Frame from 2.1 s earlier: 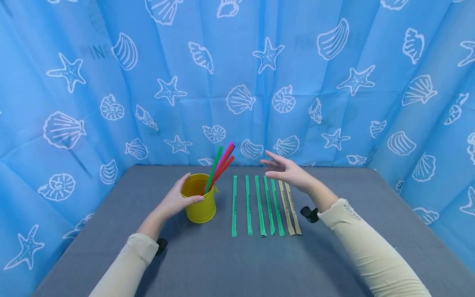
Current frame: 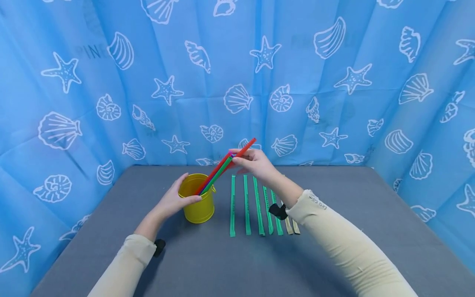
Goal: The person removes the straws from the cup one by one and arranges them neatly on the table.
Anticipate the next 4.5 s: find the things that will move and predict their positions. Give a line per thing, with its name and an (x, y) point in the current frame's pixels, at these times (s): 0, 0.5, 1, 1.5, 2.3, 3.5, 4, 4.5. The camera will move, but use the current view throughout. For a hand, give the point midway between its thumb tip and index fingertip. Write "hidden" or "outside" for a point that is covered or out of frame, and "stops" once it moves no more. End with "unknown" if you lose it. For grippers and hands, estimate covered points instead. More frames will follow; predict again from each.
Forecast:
orange-red plastic straw: (233, 159) (254, 149) (285, 154) (315, 179) (317, 200) (310, 205) stops
right hand: (235, 156) (261, 139) (294, 124) (307, 150) (311, 181) (308, 191) (309, 194) (310, 195)

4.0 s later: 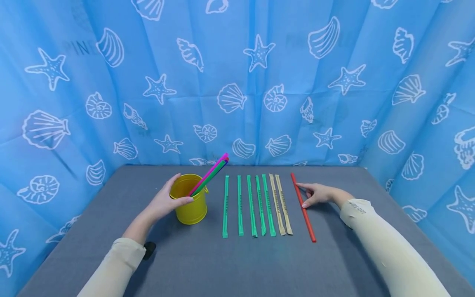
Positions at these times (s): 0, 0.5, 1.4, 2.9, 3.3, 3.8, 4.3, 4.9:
magenta plastic straw: (207, 175) (207, 175) (207, 175) (207, 175) (208, 174) (212, 174) (234, 162) (280, 157)
right hand: (303, 195) (304, 195) (291, 173) (213, 171) (212, 172) (219, 172) (245, 150) (291, 134)

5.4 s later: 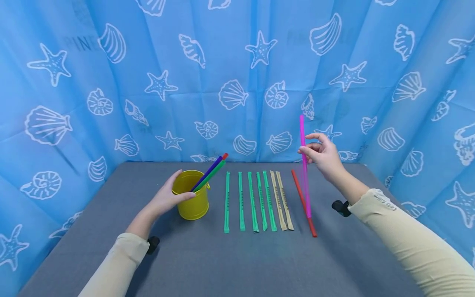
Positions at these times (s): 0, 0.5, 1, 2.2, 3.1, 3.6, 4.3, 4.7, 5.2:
magenta plastic straw: (305, 167) (311, 174) (319, 190) (317, 202) stops
right hand: (306, 142) (310, 157) (315, 175) (313, 188) (315, 190) (316, 190) (308, 170) (291, 166) (265, 168)

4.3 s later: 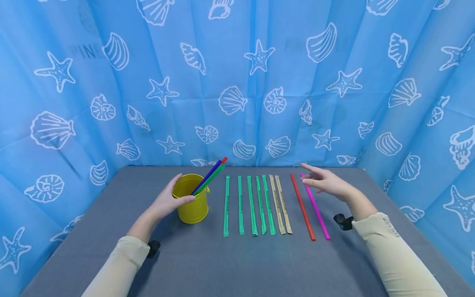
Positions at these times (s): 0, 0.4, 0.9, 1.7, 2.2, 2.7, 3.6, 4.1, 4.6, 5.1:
red plastic straw: (213, 173) (213, 173) (213, 173) (213, 173) (210, 176) (211, 178) (249, 161) (292, 164) (316, 179) (327, 193)
right hand: (306, 173) (289, 169) (264, 172) (223, 169) (212, 174) (217, 174) (266, 149) (301, 138) (316, 153) (321, 172)

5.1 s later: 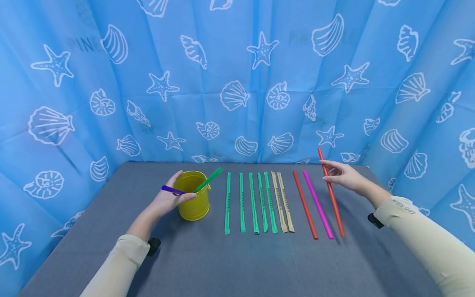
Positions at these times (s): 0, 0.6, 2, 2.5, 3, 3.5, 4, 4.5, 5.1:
red plastic straw: (331, 191) (329, 203) stops
right hand: (325, 170) (323, 184) (328, 185) (320, 172) (294, 171) (262, 176) (237, 178) (224, 177) (206, 179)

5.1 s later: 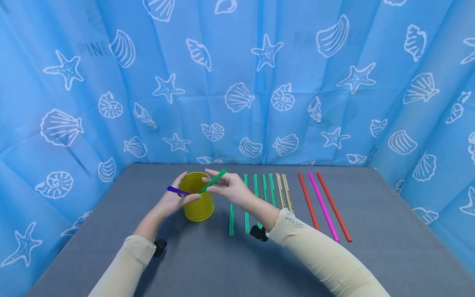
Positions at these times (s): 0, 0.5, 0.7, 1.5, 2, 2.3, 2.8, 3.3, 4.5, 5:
green plastic straw: (212, 182) (213, 180) (219, 176) (286, 163) (313, 173) (329, 179) (342, 188) (350, 198) (347, 208) (346, 207)
right hand: (210, 180) (212, 180) (222, 172) (292, 140) (313, 155) (325, 160) (338, 168) (344, 181) (344, 195) (343, 196)

